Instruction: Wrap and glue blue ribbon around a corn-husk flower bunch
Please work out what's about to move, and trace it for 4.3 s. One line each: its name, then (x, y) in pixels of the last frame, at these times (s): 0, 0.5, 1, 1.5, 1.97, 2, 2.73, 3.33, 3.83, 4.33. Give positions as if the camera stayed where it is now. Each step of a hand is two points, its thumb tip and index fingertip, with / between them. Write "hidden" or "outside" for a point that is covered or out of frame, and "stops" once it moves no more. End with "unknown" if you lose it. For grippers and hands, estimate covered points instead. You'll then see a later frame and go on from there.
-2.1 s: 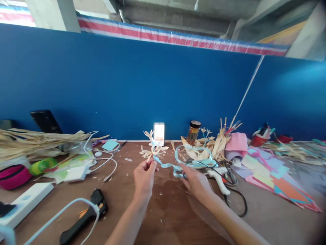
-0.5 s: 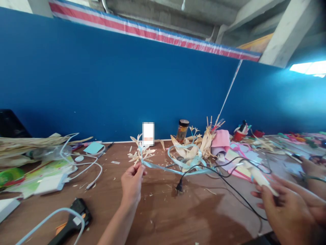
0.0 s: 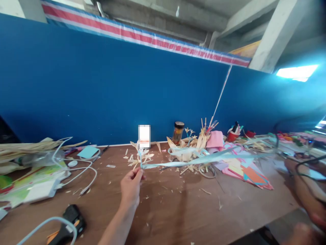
light blue ribbon: (178, 163) (184, 165) (185, 160) (174, 158) (162, 150) (162, 150) (164, 161) (176, 159) (162, 143) (181, 153)

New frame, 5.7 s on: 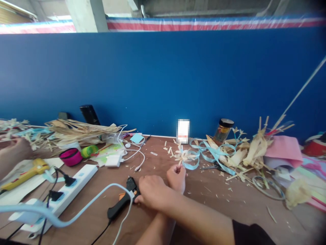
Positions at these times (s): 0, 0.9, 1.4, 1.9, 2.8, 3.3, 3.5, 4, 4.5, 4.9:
corn-husk flower bunch: (183, 154) (176, 148) (195, 137) (195, 138) (188, 139) (183, 150) (186, 151) (183, 148) (178, 150) (175, 146)
light blue ribbon: (205, 151) (204, 151) (215, 152) (215, 152) (209, 152) (207, 150) (207, 149) (205, 148) stops
black glue gun with orange trigger: (128, 195) (128, 195) (134, 192) (174, 189) (232, 185) (234, 189) (235, 189) (231, 182) (226, 174) (221, 175)
left hand: (184, 167)/(185, 165) (181, 161)/(179, 160) (196, 153)/(195, 152) (195, 153)/(194, 152) (187, 151)/(186, 151) (186, 162)/(185, 161) (189, 164)/(187, 163) (185, 162)/(184, 161) (181, 162)/(179, 161) (179, 159)/(177, 159)
right hand: (134, 199)/(139, 187) (166, 221)/(170, 217) (143, 213)/(135, 201) unknown

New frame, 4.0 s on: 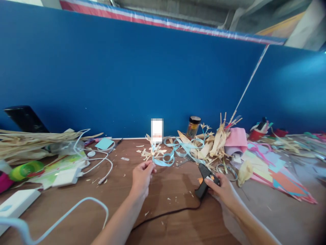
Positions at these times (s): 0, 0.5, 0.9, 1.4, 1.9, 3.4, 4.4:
corn-husk flower bunch: (154, 150) (149, 152) (144, 149) (153, 151) (154, 154) (158, 156) (158, 156)
black glue gun with orange trigger: (198, 175) (193, 169) (189, 171) (194, 154) (184, 163) (174, 172) (174, 172)
left hand: (156, 164)/(155, 163) (152, 165)/(151, 164) (148, 163)/(147, 162) (154, 163)/(154, 162) (155, 166)/(155, 166) (159, 167)/(160, 169) (158, 168)/(159, 170)

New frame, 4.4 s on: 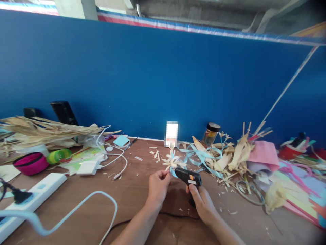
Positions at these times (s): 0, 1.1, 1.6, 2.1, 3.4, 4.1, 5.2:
black glue gun with orange trigger: (191, 181) (189, 182) (200, 179) (208, 177) (259, 202) stops
left hand: (173, 173)/(173, 175) (173, 172)/(173, 174) (171, 172)/(171, 172) (168, 170)/(168, 169) (177, 174)/(176, 173) (175, 175)/(175, 177) (176, 176)/(178, 176)
right hand: (191, 185)/(189, 195) (190, 186)/(188, 196) (202, 183)/(191, 188) (211, 187)/(211, 178) (179, 182)/(172, 182) (181, 176)/(175, 171) (180, 178)/(177, 173)

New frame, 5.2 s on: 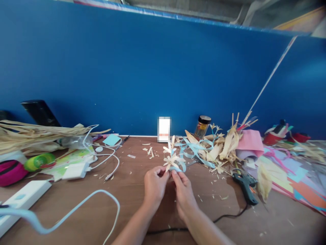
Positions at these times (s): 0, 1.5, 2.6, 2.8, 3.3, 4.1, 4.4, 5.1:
right hand: (173, 171)/(170, 167) (175, 170)/(175, 168) (173, 171)/(173, 170) (173, 172)/(172, 170) (173, 172)/(174, 171) (172, 173)/(173, 174) stops

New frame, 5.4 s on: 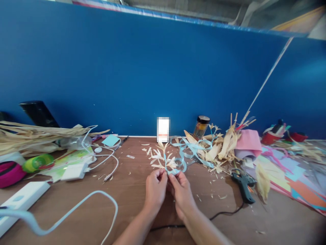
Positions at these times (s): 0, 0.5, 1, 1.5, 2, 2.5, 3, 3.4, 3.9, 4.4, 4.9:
corn-husk flower bunch: (164, 158) (162, 158) (161, 157) (158, 153) (163, 155) (164, 154) (164, 155) (163, 155) (166, 155) (169, 157) (170, 157)
left hand: (168, 172)/(169, 171) (168, 172)/(170, 171) (166, 170)/(168, 171) (161, 167)/(164, 166) (164, 168)/(166, 166) (166, 168)/(168, 167) (167, 168)/(170, 166) (165, 168)/(166, 167) (165, 170)/(167, 168) (167, 173)/(170, 170) (168, 174)/(170, 170)
right hand: (171, 174)/(170, 173) (167, 177)/(168, 173) (169, 175)/(170, 174) (171, 175)/(164, 165) (170, 170)/(163, 168) (171, 169)/(166, 168) (170, 171)/(169, 168) (173, 172)/(175, 171) (173, 174)/(167, 166) (173, 172)/(170, 168) (174, 171)/(170, 172)

